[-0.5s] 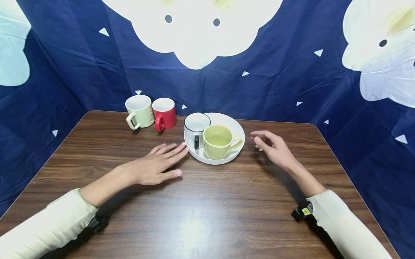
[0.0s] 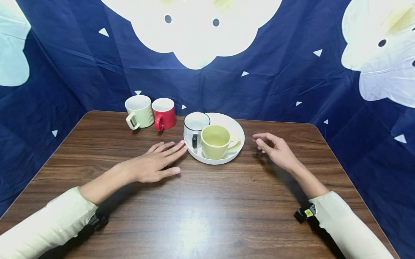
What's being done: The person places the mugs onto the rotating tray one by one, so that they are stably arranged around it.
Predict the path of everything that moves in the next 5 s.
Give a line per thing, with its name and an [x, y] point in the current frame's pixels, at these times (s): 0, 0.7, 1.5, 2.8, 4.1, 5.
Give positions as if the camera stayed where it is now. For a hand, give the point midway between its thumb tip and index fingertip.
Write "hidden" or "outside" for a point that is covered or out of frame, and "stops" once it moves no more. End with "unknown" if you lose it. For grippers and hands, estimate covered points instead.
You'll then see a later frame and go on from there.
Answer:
right hand: [250, 139] [248, 141] [242, 142] [240, 145] unknown

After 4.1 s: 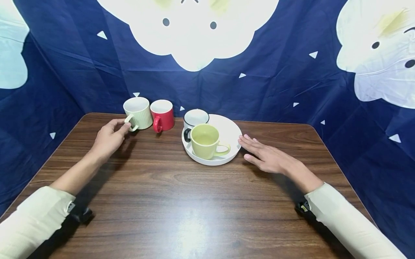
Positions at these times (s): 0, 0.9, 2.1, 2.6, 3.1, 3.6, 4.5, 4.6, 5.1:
yellow-green mug: hidden [203, 141] [199, 139] [198, 138] [198, 138] [197, 137] stops
pale green ribbed mug: [138, 114] [138, 114] [138, 114] [138, 113] [138, 113] [138, 115] [136, 119] [135, 119] [135, 122]
left hand: [121, 121] [127, 119] [128, 117] [128, 118] [127, 119] [126, 121] [123, 126] [123, 126] [122, 131]

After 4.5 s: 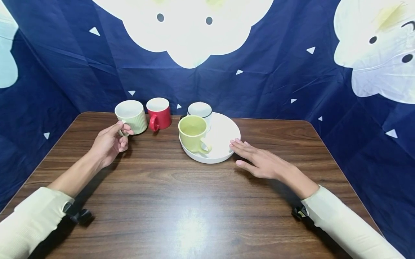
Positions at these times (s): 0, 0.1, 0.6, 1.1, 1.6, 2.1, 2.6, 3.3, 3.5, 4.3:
pale green ribbed mug: [132, 117] [131, 117] [131, 121] [130, 123] [129, 124] [128, 126] [129, 128] [131, 133] [131, 134] [134, 139]
left hand: [119, 125] [119, 125] [118, 130] [116, 132] [114, 134] [112, 136] [112, 139] [112, 146] [112, 148] [113, 153]

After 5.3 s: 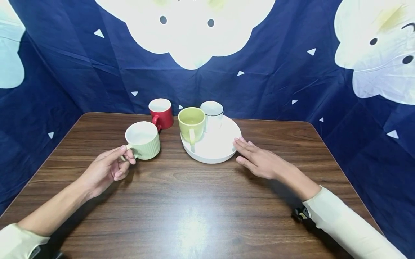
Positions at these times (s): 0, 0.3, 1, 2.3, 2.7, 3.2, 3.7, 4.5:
yellow-green mug: [192, 124] [192, 124] hidden hidden [194, 120] [195, 119] [195, 118] [197, 116]
white mug with black rim and handle: [213, 116] [213, 116] hidden hidden [218, 117] [219, 117] stops
pale green ribbed mug: [143, 140] [145, 141] [150, 143] [156, 146] [158, 145] [163, 145] [166, 143] [172, 138]
left hand: [121, 154] [123, 155] [127, 159] [133, 162] [134, 161] [139, 161] [142, 159] [149, 153]

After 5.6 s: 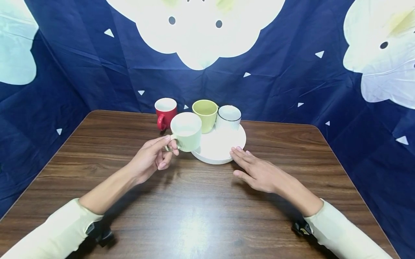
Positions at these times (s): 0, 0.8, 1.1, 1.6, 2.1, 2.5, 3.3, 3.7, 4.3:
pale green ribbed mug: [187, 132] [191, 129] [192, 130] [197, 129] [200, 130] [200, 132] [205, 134] stops
left hand: [167, 143] [173, 139] [174, 139] [180, 139] [184, 139] [184, 139] [190, 139] [186, 135] [181, 126]

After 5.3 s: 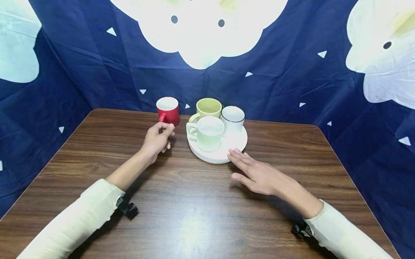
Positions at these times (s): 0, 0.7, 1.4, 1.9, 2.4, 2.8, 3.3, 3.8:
left hand: [167, 126] [155, 120] [155, 118] [159, 118] stops
right hand: [225, 166] [233, 156] [237, 152] [236, 153] unknown

